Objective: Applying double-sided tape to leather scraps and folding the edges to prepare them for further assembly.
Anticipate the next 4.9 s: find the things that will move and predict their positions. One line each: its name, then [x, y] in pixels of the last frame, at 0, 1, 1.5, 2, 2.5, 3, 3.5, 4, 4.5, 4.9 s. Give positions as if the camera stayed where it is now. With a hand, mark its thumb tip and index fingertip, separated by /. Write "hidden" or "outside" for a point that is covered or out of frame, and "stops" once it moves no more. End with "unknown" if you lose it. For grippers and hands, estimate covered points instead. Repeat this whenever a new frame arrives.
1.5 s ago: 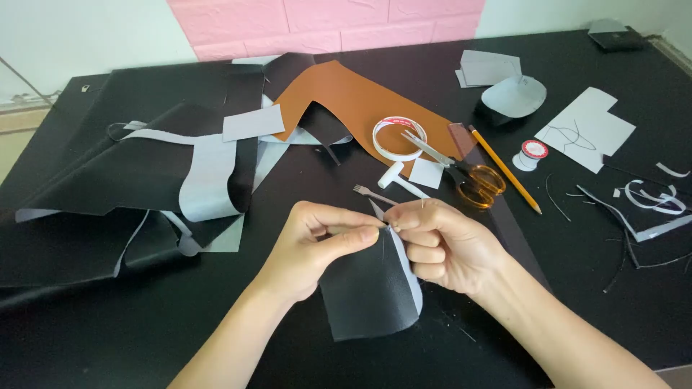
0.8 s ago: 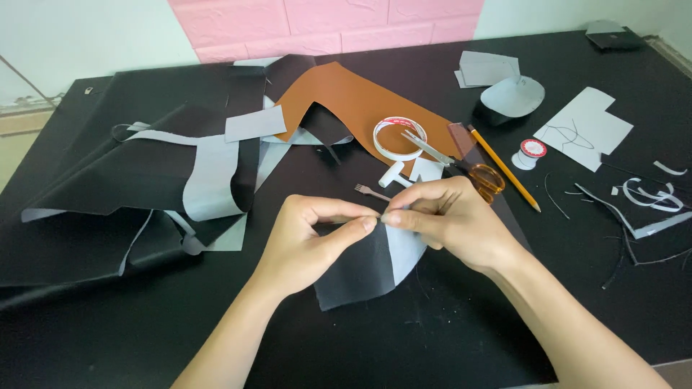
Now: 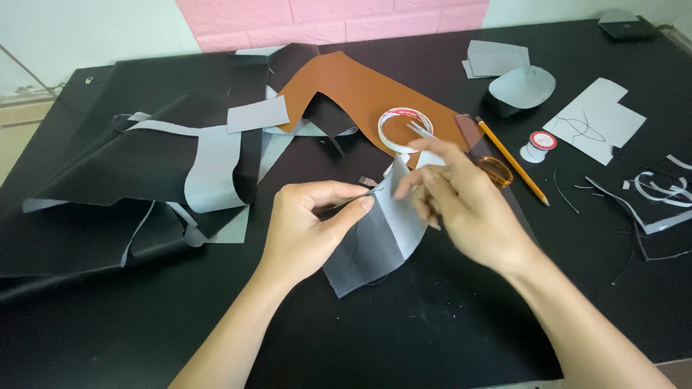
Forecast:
black leather piece with grey backing: [374, 232] [377, 235] [378, 240] [377, 241] [378, 240] [394, 173] [392, 185] [399, 190] [380, 182] [380, 181]
sewing needle with thread: hidden [385, 200] [385, 200] [384, 201] [385, 202] [385, 206] [391, 215] [392, 219] [385, 210] [385, 214]
left hand: [370, 200]/[373, 188] [374, 204]/[372, 197] [377, 205]/[374, 200] [376, 207]/[374, 200] [375, 205]/[373, 203] [369, 202]/[366, 210] [377, 229]/[376, 219] [379, 233]/[382, 222] [375, 217]/[374, 212] [373, 228]/[372, 221]
right hand: [431, 180]/[406, 145] [395, 207]/[400, 205] [398, 208]/[402, 217] [396, 211]/[401, 219] [396, 208]/[403, 219] [393, 215]/[393, 227] [401, 223]/[396, 222] [402, 229]/[399, 223] [395, 216]/[388, 212] [395, 217]/[381, 218]

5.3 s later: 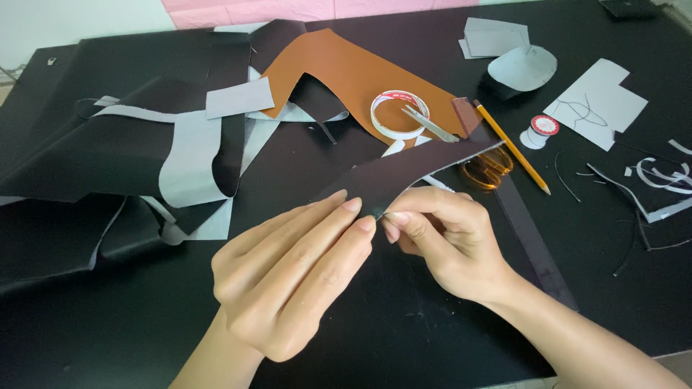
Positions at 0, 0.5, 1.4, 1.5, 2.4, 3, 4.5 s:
black leather piece with grey backing: [381, 184] [386, 195] [408, 258] [406, 263] [394, 261] [369, 253] [303, 180]
left hand: [368, 231]/[367, 224] [373, 233]/[380, 222] [391, 232]/[380, 220] [384, 230]/[384, 218] [384, 220]/[384, 211] [383, 195]/[380, 187] [286, 154]/[288, 145]
right hand: [398, 214]/[383, 225] [407, 209]/[400, 215] [392, 212]/[379, 216] [395, 200]/[383, 215] [389, 211]/[383, 223] [372, 192]/[363, 188] [571, 75]/[562, 88]

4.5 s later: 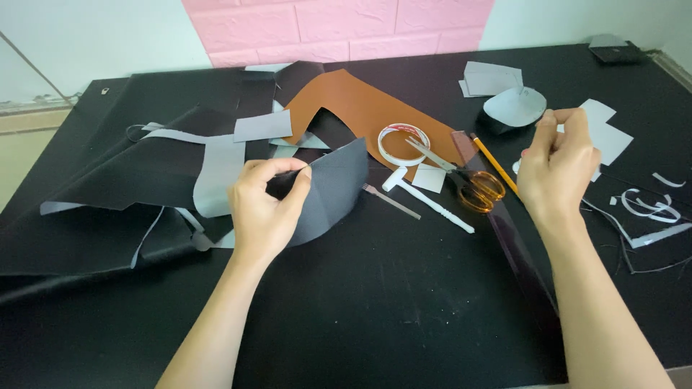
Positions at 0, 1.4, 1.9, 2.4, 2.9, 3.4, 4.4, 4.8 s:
black leather piece with grey backing: [319, 197] [354, 198] [359, 203] [352, 220] [329, 198] [361, 184] [266, 140] [364, 198]
left hand: [306, 174]/[308, 167] [324, 180]/[319, 174] [305, 173]/[307, 177] [311, 177]/[315, 176] [322, 174]/[323, 166] [340, 187]/[348, 199] [228, 147]/[245, 168] [339, 183]/[341, 186]
right hand: [550, 115]/[543, 125] [432, 176]/[414, 165] [442, 193]/[434, 210] [400, 216]/[428, 264] [422, 173]/[414, 172] [375, 230]/[377, 255] [422, 215]/[442, 238] [431, 185]/[410, 180]

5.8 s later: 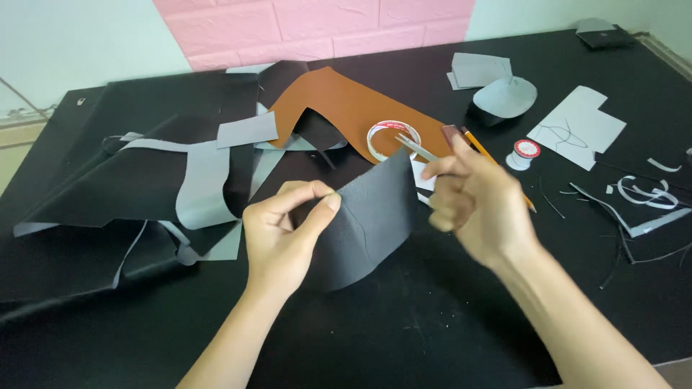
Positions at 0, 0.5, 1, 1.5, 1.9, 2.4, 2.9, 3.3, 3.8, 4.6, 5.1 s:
black leather piece with grey backing: [359, 227] [381, 249] [403, 287] [407, 286] [406, 285] [362, 215] [354, 222] [392, 304] [385, 279] [369, 251] [367, 251]
sewing needle with thread: hidden [450, 145] [441, 149] [450, 147] [450, 148] [454, 147] hidden hidden hidden [381, 204] [379, 203]
left hand: [340, 202]/[339, 193] [361, 224]/[368, 224] [386, 242]/[392, 238] [400, 261]/[393, 238] [399, 255]/[396, 240] [368, 218]/[363, 229] [356, 226]/[345, 220] [414, 262]/[404, 225] [405, 241]/[411, 220] [364, 216]/[360, 199] [362, 214]/[356, 199]
right hand: [455, 145]/[420, 173] [462, 152]/[461, 167] [447, 161]/[446, 171] [454, 162]/[457, 173] [456, 163]/[459, 174] [460, 164]/[460, 173] [455, 155]/[453, 157] [430, 230]/[422, 230] [429, 184]/[424, 182] [393, 213]/[391, 224] [393, 213]/[388, 219]

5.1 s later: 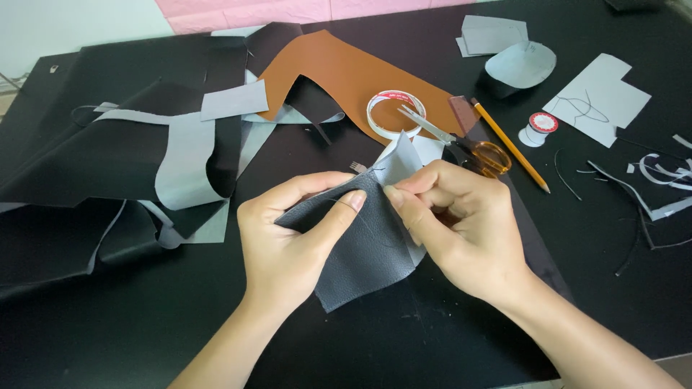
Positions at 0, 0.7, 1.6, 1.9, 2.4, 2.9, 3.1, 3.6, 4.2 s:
black leather piece with grey backing: [365, 238] [371, 222] [345, 163] [342, 168] [391, 211] [408, 274] [417, 264] [405, 259] [372, 242]
sewing needle with thread: [379, 183] [376, 184] [376, 193] [382, 195] [384, 212] [385, 228] [382, 226] hidden hidden
left hand: [359, 196]/[353, 178] [354, 198]/[352, 186] [362, 209]/[363, 201] [356, 220]/[367, 205] [273, 263]/[346, 173] [383, 255]/[356, 227] [392, 246]/[370, 199] [378, 222]/[378, 213] [355, 205]/[352, 190]
right hand: [395, 194]/[390, 201] [392, 195]/[394, 211] [383, 205]/[385, 220] [386, 201]/[404, 238] [412, 170]/[416, 222] [385, 196]/[401, 234] [394, 198]/[407, 232] [406, 198]/[405, 211] [514, 86]/[504, 106]

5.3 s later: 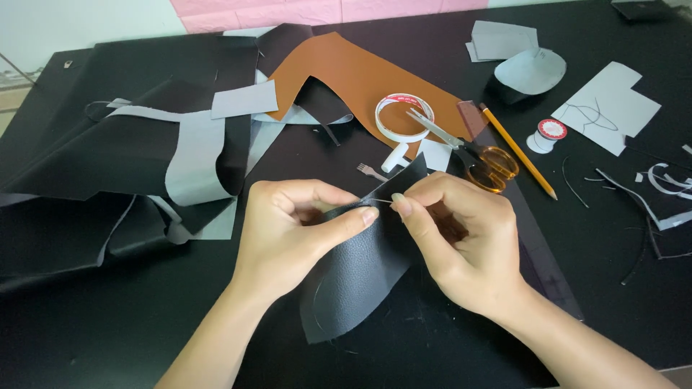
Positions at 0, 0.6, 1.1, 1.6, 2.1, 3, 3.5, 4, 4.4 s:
black leather piece with grey backing: [357, 259] [356, 264] [355, 264] [356, 252] [355, 254] [375, 179] [388, 191] [410, 249] [411, 244]
left hand: [374, 214]/[370, 205] [375, 216]/[371, 207] [376, 219]/[371, 210] [372, 216]/[367, 208] [370, 214]/[364, 209] [366, 203]/[363, 210] [386, 230]/[393, 203] [385, 221]/[377, 219] [380, 214]/[379, 193]
right hand: [401, 202]/[405, 222] [403, 204]/[407, 225] [400, 207]/[404, 227] [394, 211]/[398, 231] [391, 209]/[394, 232] [394, 211]/[379, 221] [406, 188]/[405, 219] [405, 195]/[400, 224] [400, 171]/[378, 197]

